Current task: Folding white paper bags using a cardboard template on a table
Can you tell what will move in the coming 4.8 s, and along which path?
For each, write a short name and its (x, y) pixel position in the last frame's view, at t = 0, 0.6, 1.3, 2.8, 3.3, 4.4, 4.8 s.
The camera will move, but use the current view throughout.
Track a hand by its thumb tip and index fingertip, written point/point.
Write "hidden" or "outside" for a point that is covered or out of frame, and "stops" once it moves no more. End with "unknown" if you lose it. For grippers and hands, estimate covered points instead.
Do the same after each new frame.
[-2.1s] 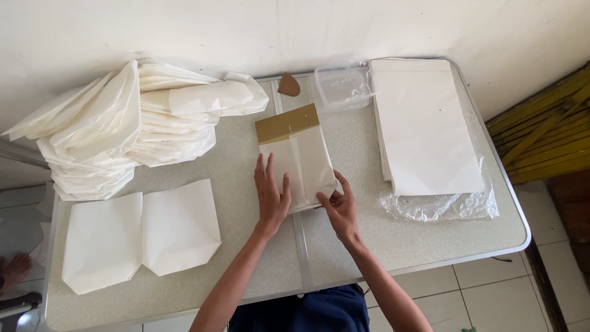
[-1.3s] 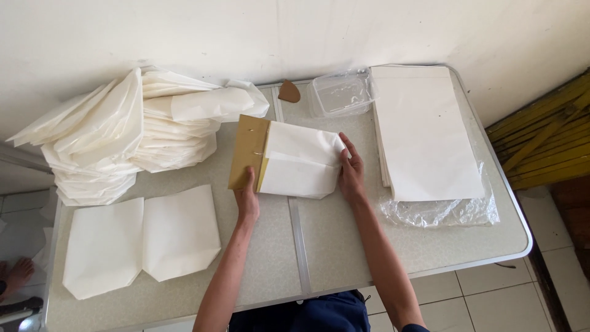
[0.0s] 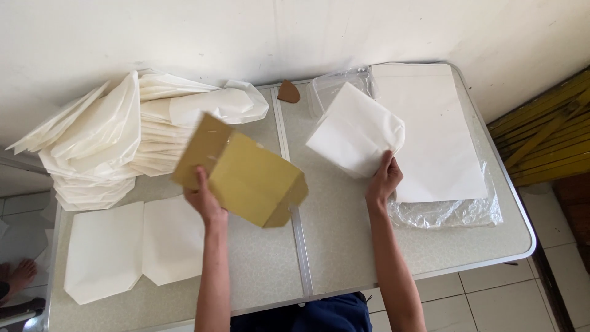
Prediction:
gold cardboard template: (243, 173) (310, 189) stops
folded white paper bag: (356, 130) (356, 127) (297, 153) (180, 223) (177, 209) stops
white paper sheet: (429, 132) (429, 132) (429, 132) (429, 132) (429, 132) (431, 124) (492, 66)
left hand: (199, 163)/(196, 165) (312, 166)/(314, 154) (306, 192)/(306, 176) (161, 248)/(140, 240) (246, 211)/(254, 201) (350, 181)/(354, 166) (347, 176)/(353, 166)
right hand: (390, 153)/(376, 165) (384, 165)/(374, 177) (327, 196)/(314, 167) (206, 221)/(209, 190) (263, 184)/(259, 173) (422, 126)/(423, 127) (521, 102)/(520, 100)

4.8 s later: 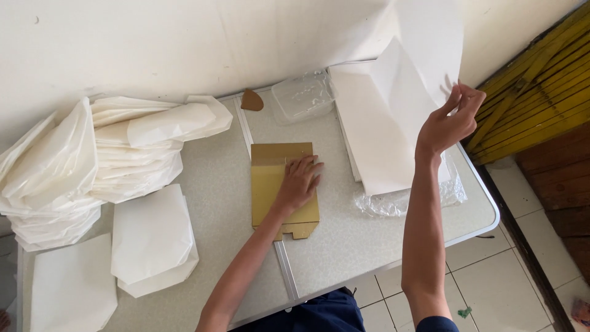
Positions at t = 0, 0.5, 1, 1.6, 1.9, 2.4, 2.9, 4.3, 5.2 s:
gold cardboard template: (281, 189) (279, 195) (218, 206) (238, 191) (249, 187) (265, 188) (267, 192) (273, 180) (272, 178)
white paper sheet: (424, 60) (342, 122) (284, 148) (289, 186) (201, 228) stops
left hand: (319, 177)/(323, 166) (282, 184)/(244, 172) (219, 177)/(176, 175) (233, 171)/(206, 161) (236, 168)/(219, 165) (252, 175)/(229, 160) (245, 185)/(228, 169) (252, 185)/(239, 171) (244, 181)/(238, 168)
right hand: (460, 89)/(460, 88) (327, 152)/(316, 148) (296, 186)/(287, 178) (280, 234)/(285, 229) (311, 178)/(301, 169) (296, 164)/(295, 161) (291, 170)/(294, 158) (296, 169)/(301, 156) (293, 169)/(299, 155)

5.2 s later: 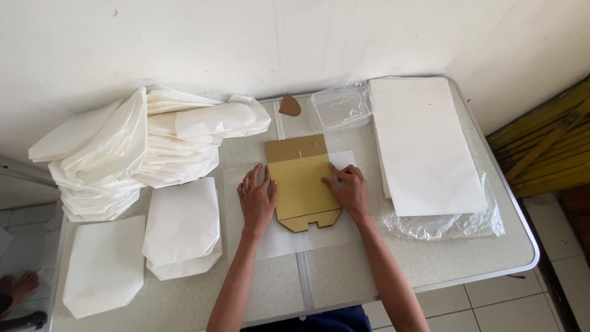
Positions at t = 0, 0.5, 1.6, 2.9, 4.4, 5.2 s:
gold cardboard template: (302, 183) (304, 192) (277, 161) stops
white paper sheet: (277, 236) (277, 236) (277, 236) (277, 236) (305, 205) (307, 205)
left hand: (275, 182)/(270, 169) (325, 196)/(313, 168) (316, 191)/(309, 168) (318, 192)/(308, 167) (308, 181)/(299, 159) (313, 184)/(310, 166)
right hand: (324, 176)/(332, 163) (324, 178)/(333, 165) (324, 176)/(330, 163) (325, 177)/(330, 163) (317, 181)/(319, 166) (318, 188)/(316, 173)

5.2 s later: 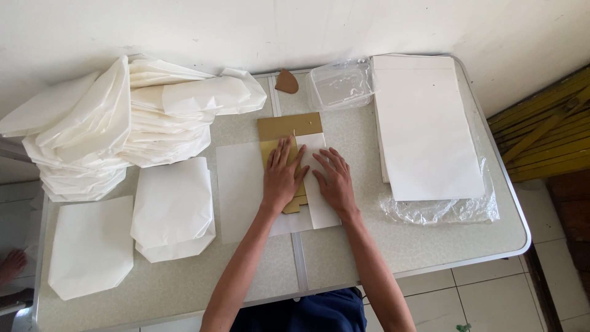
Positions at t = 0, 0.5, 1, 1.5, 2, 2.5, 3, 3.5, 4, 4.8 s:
white paper sheet: (306, 189) (305, 187) (305, 189) (312, 183) (310, 183) (312, 183) (311, 184) (257, 185) (297, 178) (301, 180)
left hand: (310, 166)/(307, 147) (308, 166)/(310, 148) (311, 148)/(319, 140) (317, 148)/(314, 143) (315, 149)/(315, 143) (313, 152)/(318, 140) (258, 149)/(256, 139) (243, 176)/(233, 163) (292, 168)/(278, 126) (308, 171)/(295, 147)
right hand: (315, 170)/(313, 155) (314, 170)/(310, 158) (312, 170)/(310, 159) (319, 150)/(329, 129) (327, 211)/(336, 167) (333, 180)/(332, 161) (314, 166)/(310, 154) (319, 166)/(313, 154) (318, 165)/(312, 153) (313, 166)/(311, 151)

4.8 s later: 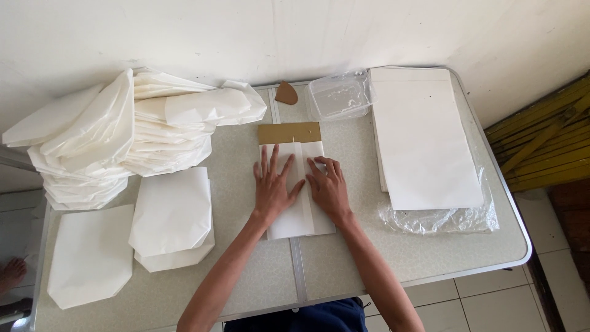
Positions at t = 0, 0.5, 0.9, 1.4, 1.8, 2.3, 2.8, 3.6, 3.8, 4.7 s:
left hand: (305, 180)/(293, 157) (304, 181)/(294, 156) (304, 182)/(293, 156) (302, 180)/(295, 156) (301, 211)/(302, 203) (305, 241)/(302, 205) (309, 229)/(302, 203) (282, 206)/(298, 200) (287, 206)/(297, 192) (288, 198)/(287, 179)
right hand: (310, 175)/(308, 161) (308, 174)/(305, 162) (308, 173)/(305, 161) (301, 175)/(297, 157) (301, 175)/(298, 157) (304, 195)/(304, 171) (309, 231)/(304, 205) (326, 226)/(306, 200) (321, 218)/(309, 198) (293, 205)/(304, 176)

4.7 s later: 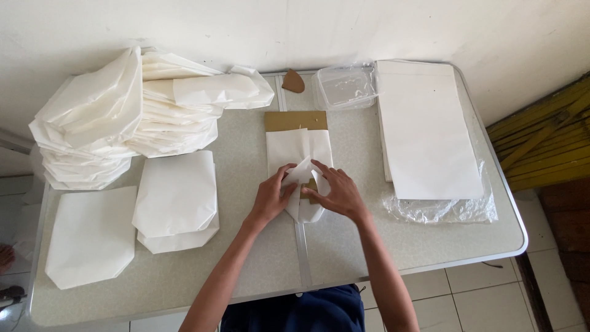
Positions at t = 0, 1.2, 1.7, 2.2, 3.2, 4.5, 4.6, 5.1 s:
left hand: (296, 183)/(295, 164) (296, 178)/(287, 160) (298, 180)/(290, 160) (300, 181)/(298, 176) (298, 183)/(310, 156) (314, 224)/(300, 185) (311, 201)/(301, 181) (299, 168)/(297, 152)
right hand: (302, 189)/(312, 162) (318, 173)/(320, 174) (316, 176)/(325, 172) (317, 176)/(319, 177) (318, 170)/(313, 163) (315, 214)/(310, 169) (312, 205)/(310, 167) (314, 175)/(309, 169)

